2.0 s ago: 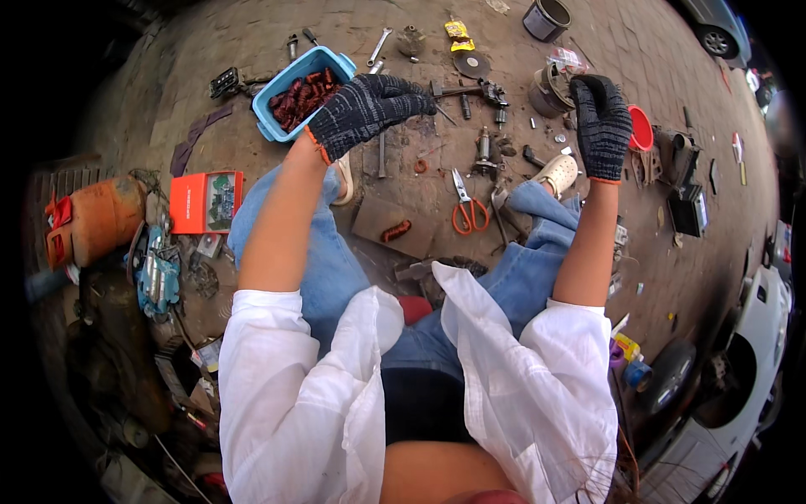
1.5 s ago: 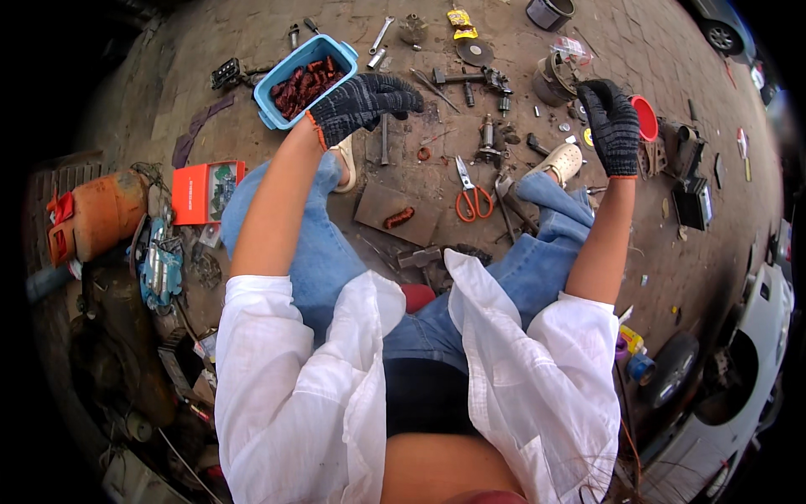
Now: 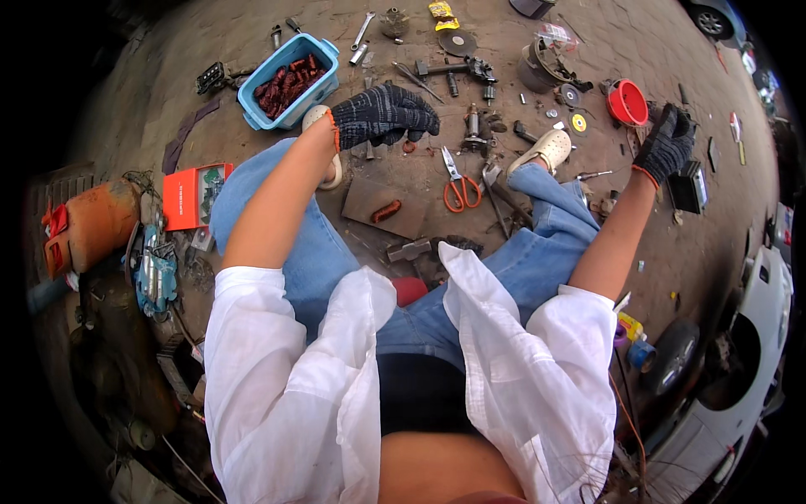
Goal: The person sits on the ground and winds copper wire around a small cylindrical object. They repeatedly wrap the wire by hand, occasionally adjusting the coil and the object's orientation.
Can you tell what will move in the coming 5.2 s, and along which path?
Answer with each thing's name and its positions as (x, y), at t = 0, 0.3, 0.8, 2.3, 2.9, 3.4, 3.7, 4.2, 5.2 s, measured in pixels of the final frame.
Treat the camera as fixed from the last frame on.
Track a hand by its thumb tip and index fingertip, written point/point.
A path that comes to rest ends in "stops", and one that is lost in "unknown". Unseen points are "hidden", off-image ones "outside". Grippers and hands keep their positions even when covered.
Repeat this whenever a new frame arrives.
copper wire coil: (385, 210) (385, 210) (385, 210) (385, 210) (385, 210) (385, 210) (394, 206) (392, 182) (415, 191)
left hand: (421, 126)/(433, 128) (386, 122)/(397, 124) (405, 95)/(424, 90) (419, 118)/(435, 93) (428, 115)/(438, 74) (396, 193)/(384, 180) (385, 212)/(378, 205) (384, 177)/(378, 167) (404, 195)/(407, 186)
right hand: (668, 108)/(668, 109) (648, 112)/(655, 109) (441, 139)/(432, 127) (464, 126)/(455, 112) (484, 122)/(474, 103) (511, 82)/(505, 79) (534, 79)/(529, 75) (574, 60)/(573, 63) (592, 77)/(581, 71)

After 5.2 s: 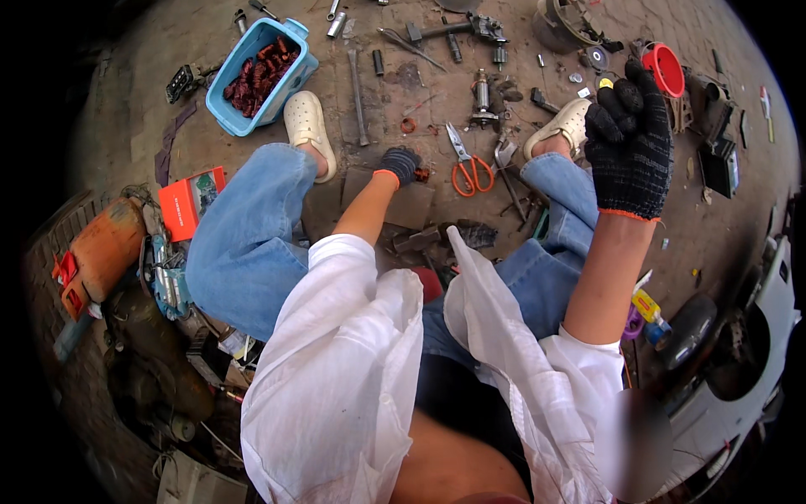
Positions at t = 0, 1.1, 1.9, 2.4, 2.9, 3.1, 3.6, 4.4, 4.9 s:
copper wire coil: (421, 174) (362, 240) (363, 379) (194, 326) (303, 171) (277, 195) (277, 185) (250, 247) (218, 189)
left hand: (410, 174)/(414, 162) (415, 84)/(418, 22) (474, 68)/outside (408, 33)/outside outside/(444, 13) outside/(437, 16) (402, 4)/(441, 14) (402, 12)/(432, 24) outside/(428, 4)
right hand: (644, 79)/(628, 66) (499, 37)/(496, 14) (553, 25)/outside (488, 37)/(474, 31) (486, 28)/(479, 27) (470, 41)/(462, 39) (481, 28)/(474, 36) (455, 59)/(466, 47) (514, 76)/(499, 85)

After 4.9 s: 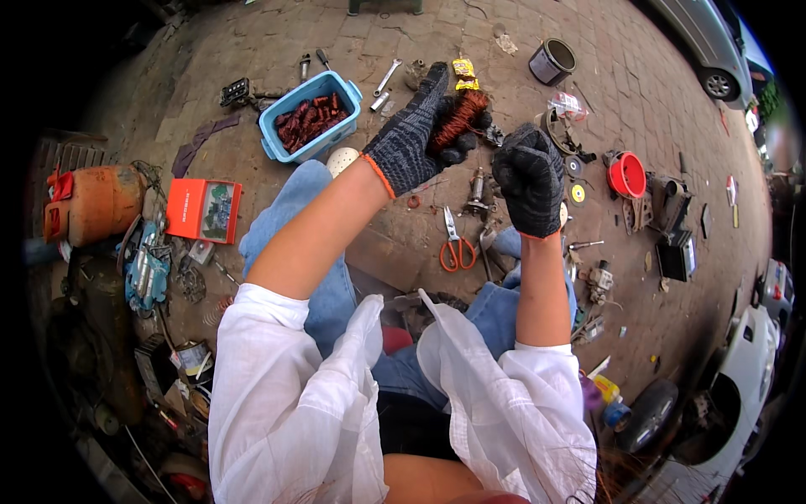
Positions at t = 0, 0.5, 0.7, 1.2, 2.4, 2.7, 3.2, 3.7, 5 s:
copper wire coil: (458, 120) (459, 126) (458, 125) (445, 114) (454, 130) (450, 124) (448, 129) (482, 137) (414, 112)
left hand: (447, 73)/(481, 104) (455, 98)/(474, 109) (451, 96)/(474, 104) (436, 85)/(478, 99) (452, 96)/(474, 112) (435, 80)/(476, 111) (430, 81)/(479, 121) (490, 149)/(493, 139) (418, 94)/(439, 100)
right hand: (522, 151)/(512, 157) (516, 165)/(511, 165) (523, 164)/(517, 163) (506, 163)/(505, 164) (563, 140)/(554, 147) (561, 132)/(553, 136) (503, 141)/(508, 113) (565, 131)/(559, 129) (634, 301)/(636, 282)

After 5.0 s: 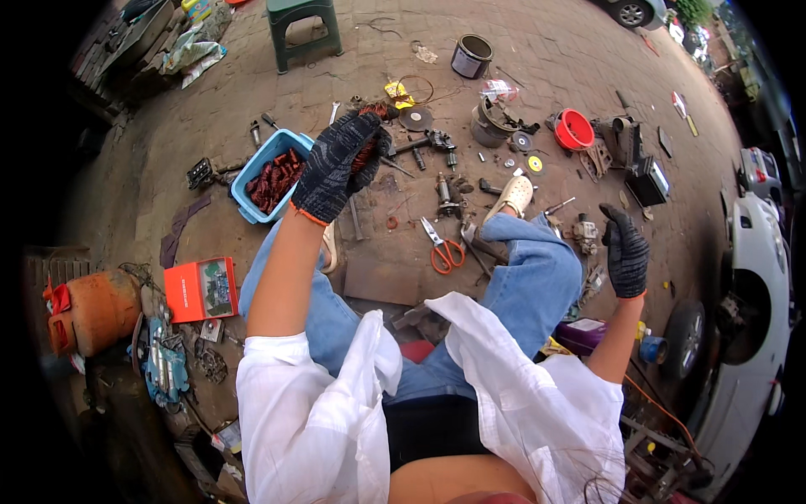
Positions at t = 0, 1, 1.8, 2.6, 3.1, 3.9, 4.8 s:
copper wire coil: (369, 136) (390, 134) (372, 145) (361, 122) (399, 155) (400, 152) (363, 141)
left hand: (368, 120)/(386, 121) (398, 128)/(406, 133) (378, 142)/(382, 136) (380, 132)/(373, 109) (413, 175)/(411, 132) (410, 168)/(405, 149) (354, 118)/(378, 122)
right hand: (612, 227)/(607, 210) (508, 261)/(505, 234) (460, 134)/(459, 121) (463, 161)/(451, 144) (430, 155)/(431, 135) (426, 185)/(407, 162) (435, 159)/(414, 151)

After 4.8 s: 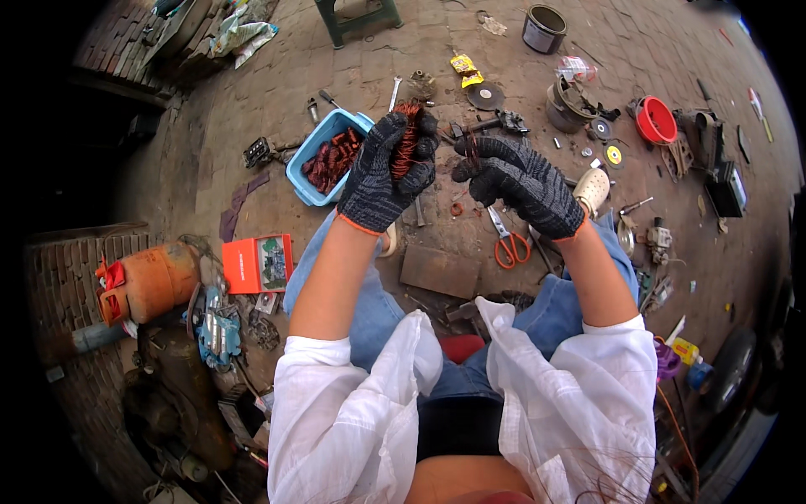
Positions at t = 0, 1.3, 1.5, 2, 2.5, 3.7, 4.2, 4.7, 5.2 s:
copper wire coil: (404, 142) (387, 121) (388, 119) (408, 131) (425, 138) (460, 175) (435, 160) (431, 157) (442, 160)
left hand: (392, 117)/(422, 119) (403, 126)/(399, 118) (406, 128)/(399, 118) (429, 140)/(419, 124) (439, 151)/(433, 127) (463, 158)/(475, 177) (429, 136)/(451, 146) (427, 133)/(446, 143) (444, 141)/(455, 153)
right hand: (489, 167)/(467, 153) (517, 146)/(505, 127) (515, 146)/(501, 127) (497, 164)/(480, 172) (496, 187)/(486, 158) (497, 151)/(495, 151) (490, 183)/(471, 145) (502, 159)/(478, 140) (496, 170)/(490, 160)

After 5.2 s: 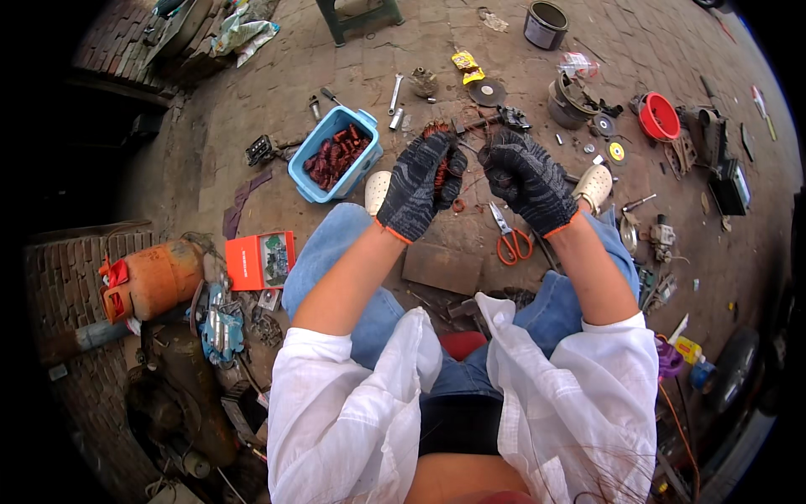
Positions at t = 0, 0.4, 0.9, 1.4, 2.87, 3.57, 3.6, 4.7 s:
copper wire coil: (440, 156) (438, 159) (415, 152) (427, 156) (424, 140) (443, 152) (442, 152) (381, 136)
left hand: (441, 137)/(453, 149) (434, 134)/(451, 145) (415, 133)/(436, 140) (433, 149)/(447, 156) (434, 144)/(438, 153) (453, 157)/(451, 175) (452, 156)/(451, 174) (385, 112)/(401, 124)
right hand: (494, 165)/(489, 155) (487, 169)/(477, 146) (567, 109)/(568, 91) (523, 140)/(507, 146) (535, 132)/(522, 115) (519, 136)/(503, 129) (520, 137)/(504, 128) (539, 131)/(533, 129)

